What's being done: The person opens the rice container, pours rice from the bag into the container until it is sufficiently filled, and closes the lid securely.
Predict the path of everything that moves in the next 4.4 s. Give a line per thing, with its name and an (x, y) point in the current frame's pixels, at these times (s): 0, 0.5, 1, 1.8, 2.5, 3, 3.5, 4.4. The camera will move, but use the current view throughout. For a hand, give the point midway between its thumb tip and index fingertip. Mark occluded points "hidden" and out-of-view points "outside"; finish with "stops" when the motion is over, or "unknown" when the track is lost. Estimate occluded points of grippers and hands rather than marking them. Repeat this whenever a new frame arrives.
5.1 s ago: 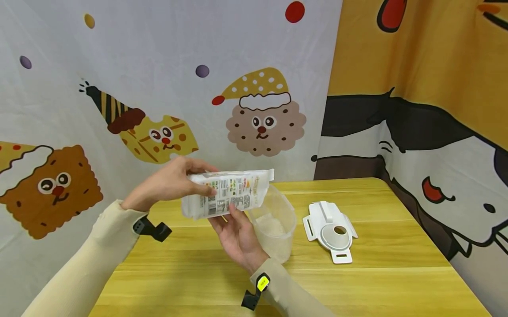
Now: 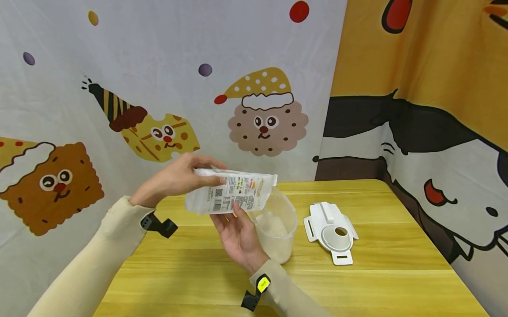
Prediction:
white printed rice bag: (230, 191) (231, 191) (232, 191) (233, 188) (238, 183) (241, 181) (249, 181) (270, 178)
left hand: (226, 177) (221, 170) (213, 187) (221, 185) (231, 179) (239, 177) (255, 177) (271, 188)
right hand: (232, 197) (234, 197) (236, 198) (233, 202) (240, 221) (271, 196) (259, 185) (272, 177)

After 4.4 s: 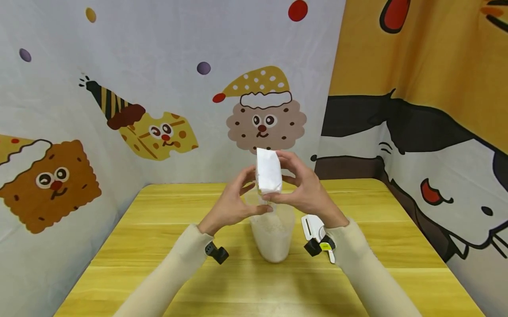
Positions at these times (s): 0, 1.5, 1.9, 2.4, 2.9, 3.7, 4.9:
white printed rice bag: (268, 177) (260, 176) (247, 172) (227, 165) (208, 173) (195, 204) (200, 226)
left hand: (268, 187) (263, 187) (252, 178) (233, 169) (210, 175) (198, 199) (199, 231)
right hand: (270, 176) (274, 183) (283, 198) (287, 221) (283, 224) stops

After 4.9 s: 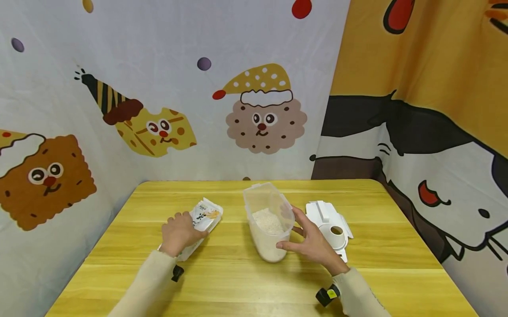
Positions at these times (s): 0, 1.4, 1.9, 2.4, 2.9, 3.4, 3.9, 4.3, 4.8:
white printed rice bag: (198, 225) (187, 232) stops
left hand: (197, 229) (236, 215) (253, 217) stops
right hand: (283, 225) (284, 225) (283, 225) (283, 225) (290, 219) (308, 204) (317, 204) (321, 208) (322, 213)

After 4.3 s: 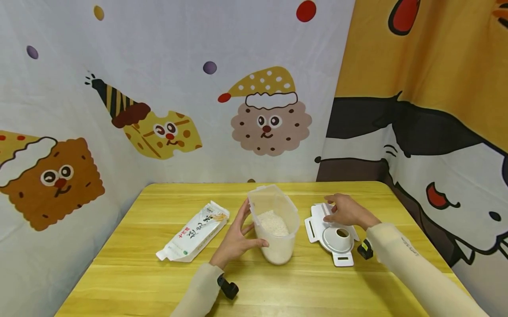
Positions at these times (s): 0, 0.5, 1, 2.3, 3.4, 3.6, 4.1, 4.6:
white container lid with spout: (332, 232) (330, 232) (328, 233) (322, 200) (286, 201) (280, 202) (271, 211) (268, 214)
right hand: (326, 210) (327, 215) (328, 213) (325, 175) (285, 175) (279, 177) (269, 185) (264, 192)

